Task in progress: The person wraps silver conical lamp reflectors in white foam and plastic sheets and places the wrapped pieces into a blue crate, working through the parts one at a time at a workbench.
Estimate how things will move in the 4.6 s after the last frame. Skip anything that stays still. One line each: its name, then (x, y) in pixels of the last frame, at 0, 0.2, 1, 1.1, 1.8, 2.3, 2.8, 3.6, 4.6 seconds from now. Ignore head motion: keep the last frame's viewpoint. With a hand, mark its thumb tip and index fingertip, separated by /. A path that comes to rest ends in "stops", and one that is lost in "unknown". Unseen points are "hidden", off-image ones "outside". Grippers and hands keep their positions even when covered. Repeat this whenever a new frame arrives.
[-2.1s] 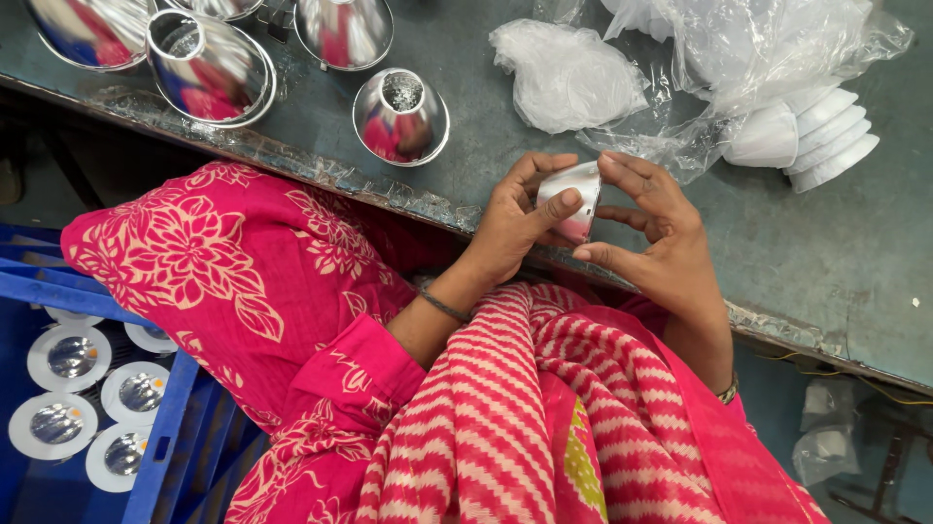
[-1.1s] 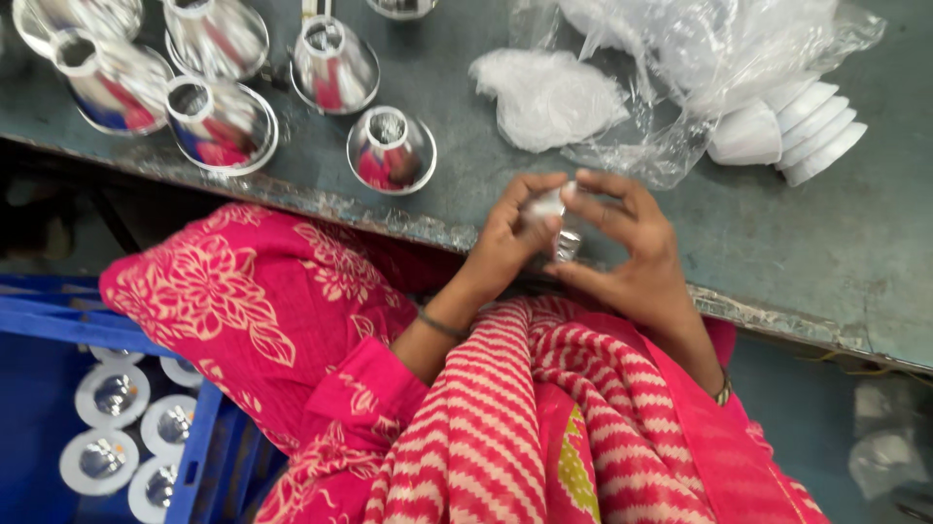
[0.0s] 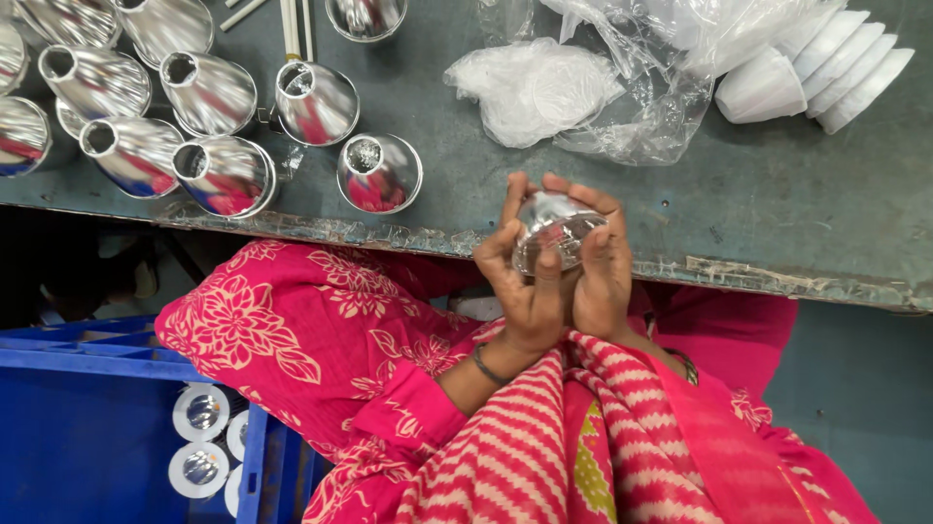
silver conical reflector: (555, 233) (577, 242) (572, 255) (576, 226) (428, 105) (415, 99) stops
silver conical reflector: hidden hidden hidden hidden hidden hidden (616, 222) (566, 259) (571, 268)
white foam wrapper sleeve: (760, 87) (760, 87) (760, 87) (760, 87) (760, 87) (766, 85) (616, 218) (566, 257) (578, 219)
clear round lens cover: (561, 243) (584, 252) (595, 255) (602, 222) hidden hidden hidden hidden hidden
left hand: (558, 254)/(523, 224) (584, 262)/(538, 239) (588, 255)/(580, 213) (582, 224)/(579, 186) (518, 189)/(516, 151) (526, 201)/(526, 163) (587, 256)/(588, 192) (558, 254)/(576, 193) (553, 216)/(570, 181)
right hand: (612, 233)/(585, 192) (620, 232)/(599, 205) (633, 231)/(621, 214) (637, 196)/(620, 169) (455, 85)/(463, 89) (776, 41)/(789, 46) (644, 248)/(654, 230) (546, 303)/(586, 286) (586, 255)/(583, 214)

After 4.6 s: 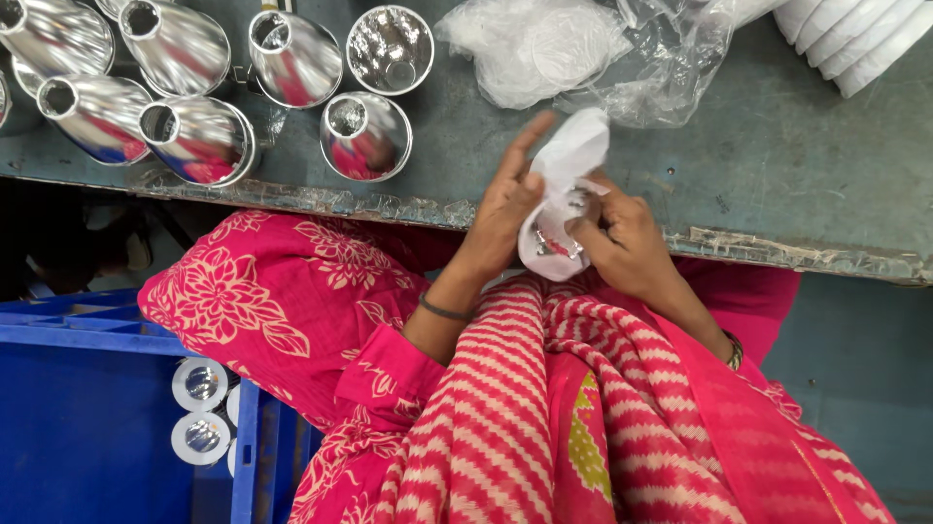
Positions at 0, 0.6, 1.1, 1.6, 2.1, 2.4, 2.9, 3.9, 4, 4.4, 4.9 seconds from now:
silver conical reflector: (558, 233) (647, 198) (620, 168) (642, 167) (506, 174) (499, 162) (496, 157) (551, 183) (551, 183) (555, 193) (557, 193)
white foam wrapper sleeve: (566, 182) (501, 128) (656, 35) hidden hidden hidden hidden hidden hidden hidden hidden
small crumpled translucent plastic bag: (532, 48) (532, 48) (532, 48) (532, 48) (513, 48) (509, 47) (517, 42) stops
large clear plastic bag of wrappers: (671, 51) (671, 51) (749, 33) (726, 23) outside stops
clear round lens cover: hidden hidden hidden hidden hidden hidden (556, 99) (589, 177) (590, 176) (584, 191) (583, 192)
left hand: (539, 178)/(559, 143) (506, 147)/(480, 120) (682, 30)/(681, 19) (589, 70)/(596, 61) (453, 163)/(499, 132) (474, 167)/(482, 123) (475, 168)/(489, 117) (554, 192)/(553, 141) (557, 196)/(553, 141) (563, 222)/(557, 151) (568, 223)/(561, 151)
right hand: (575, 221)/(572, 178) (651, 165)/(663, 161) (647, 138)/(633, 117) (661, 141)/(664, 125) (551, 90)/(538, 57) (547, 79)/(530, 20) (542, 150)/(539, 39) (582, 239)/(591, 136) (586, 235)/(598, 131) (583, 245)/(591, 142) (581, 250)/(582, 150)

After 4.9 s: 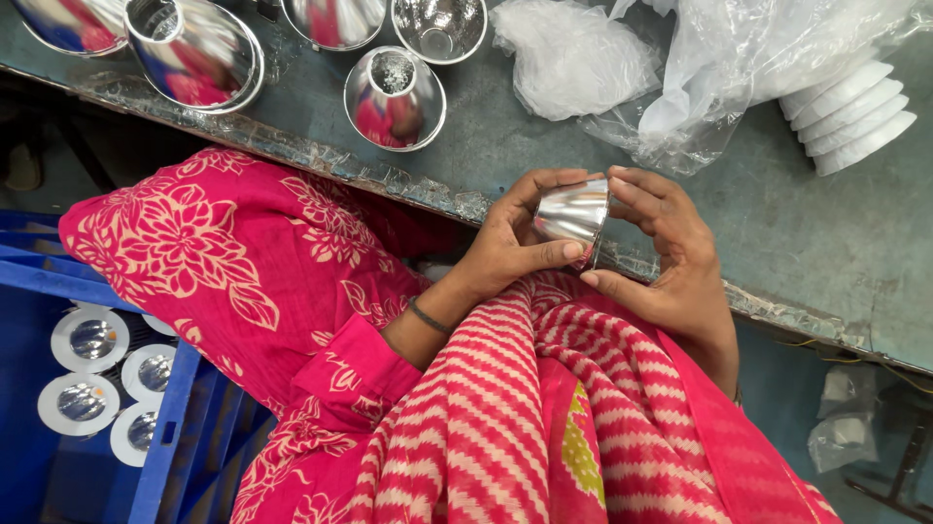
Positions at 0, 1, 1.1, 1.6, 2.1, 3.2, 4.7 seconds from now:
silver conical reflector: (574, 218) (567, 218) (566, 220) (564, 231) (586, 254) (577, 266) (437, 19)
clear round lens cover: (601, 224) (591, 224) (590, 226) (589, 244) (588, 264) (575, 272) hidden
left hand: (579, 250)/(583, 178) (570, 241)/(574, 178) (568, 240)/(572, 180) (561, 262)/(568, 188) (583, 278)/(568, 228) (583, 272)/(573, 247) (521, 186)/(539, 155)
right hand: (586, 279)/(613, 184) (573, 276)/(605, 181) (571, 276)/(605, 181) (557, 264)/(561, 222) (617, 261)/(602, 224) (606, 277)/(581, 240) unknown

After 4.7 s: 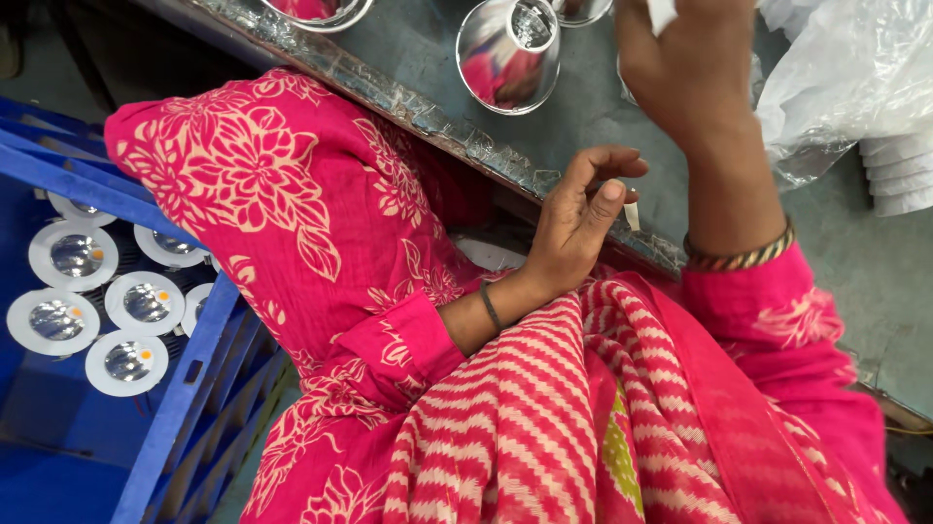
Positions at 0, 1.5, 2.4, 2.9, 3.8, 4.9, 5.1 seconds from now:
small crumpled translucent plastic bag: (641, 51) (605, 178) (659, 175) (645, 243) (562, 201) (657, 207) (623, 201)
large clear plastic bag of wrappers: (838, 73) (838, 73) (838, 73) (838, 73) (777, 116) (774, 127) (774, 127)
stack of round lens discs: hidden (631, 163) hidden hidden hidden (682, 190) (682, 190)
left hand: (615, 185)/(631, 155) (637, 253)/(611, 244) (636, 249)/(618, 150) (646, 293)/(680, 201) (577, 202)/(630, 204) (639, 298)/(642, 256) (620, 243)/(632, 240)

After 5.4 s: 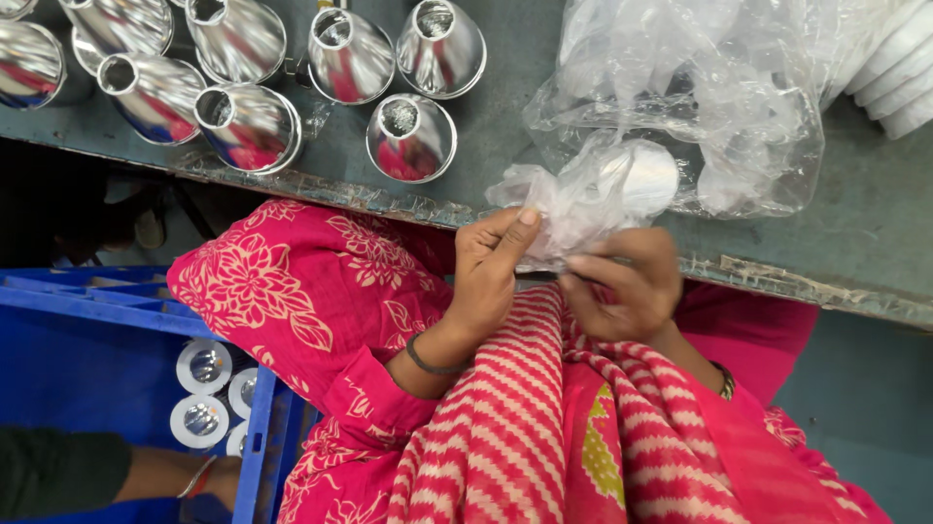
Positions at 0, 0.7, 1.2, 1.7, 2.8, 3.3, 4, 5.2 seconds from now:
small crumpled translucent plastic bag: (566, 208) (572, 200) (572, 214) (552, 226) (565, 241) (563, 228) (565, 218) (569, 220)
left hand: (532, 218)/(557, 232) (539, 232)/(562, 233) (550, 236)/(564, 209) (533, 220)/(552, 218) (559, 238)/(575, 231) (555, 235)/(567, 236) (557, 230)/(546, 222) (562, 242)/(566, 225)
right hand: (565, 265)/(581, 254) (556, 268)/(552, 249) (580, 260)/(583, 242) (581, 218)/(578, 211) (582, 202)/(582, 193) (584, 240)/(586, 202) (589, 231)/(598, 195) (597, 238)/(624, 186)

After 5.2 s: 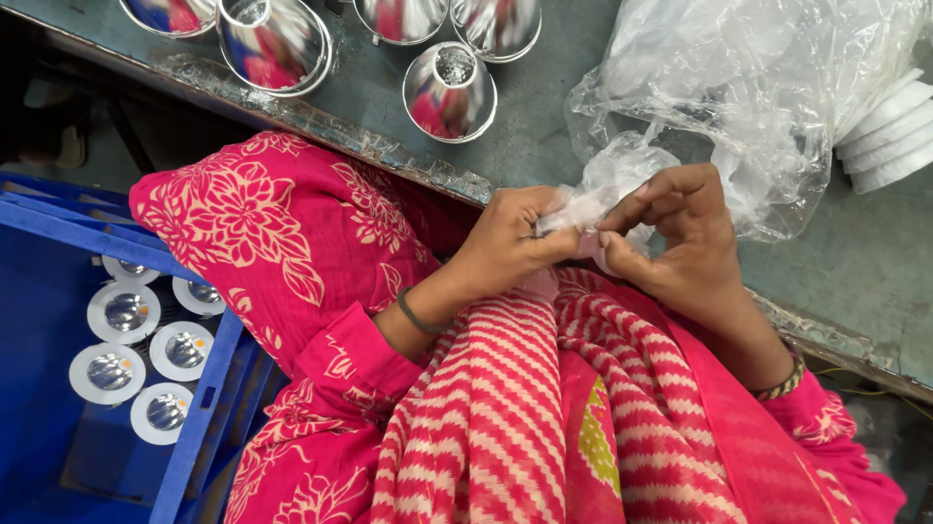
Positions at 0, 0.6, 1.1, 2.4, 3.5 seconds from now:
small crumpled translucent plastic bag: (586, 215) (581, 204) (586, 204) (570, 229) (580, 215)
left hand: (576, 236)/(580, 220) (557, 212)/(562, 197) (567, 214)/(583, 199) (575, 219)/(589, 215) (579, 213)/(591, 199)
right hand: (609, 237)/(649, 191) (617, 227)/(662, 202) (602, 221)/(639, 178) (598, 233)/(598, 213) (594, 221)/(607, 210)

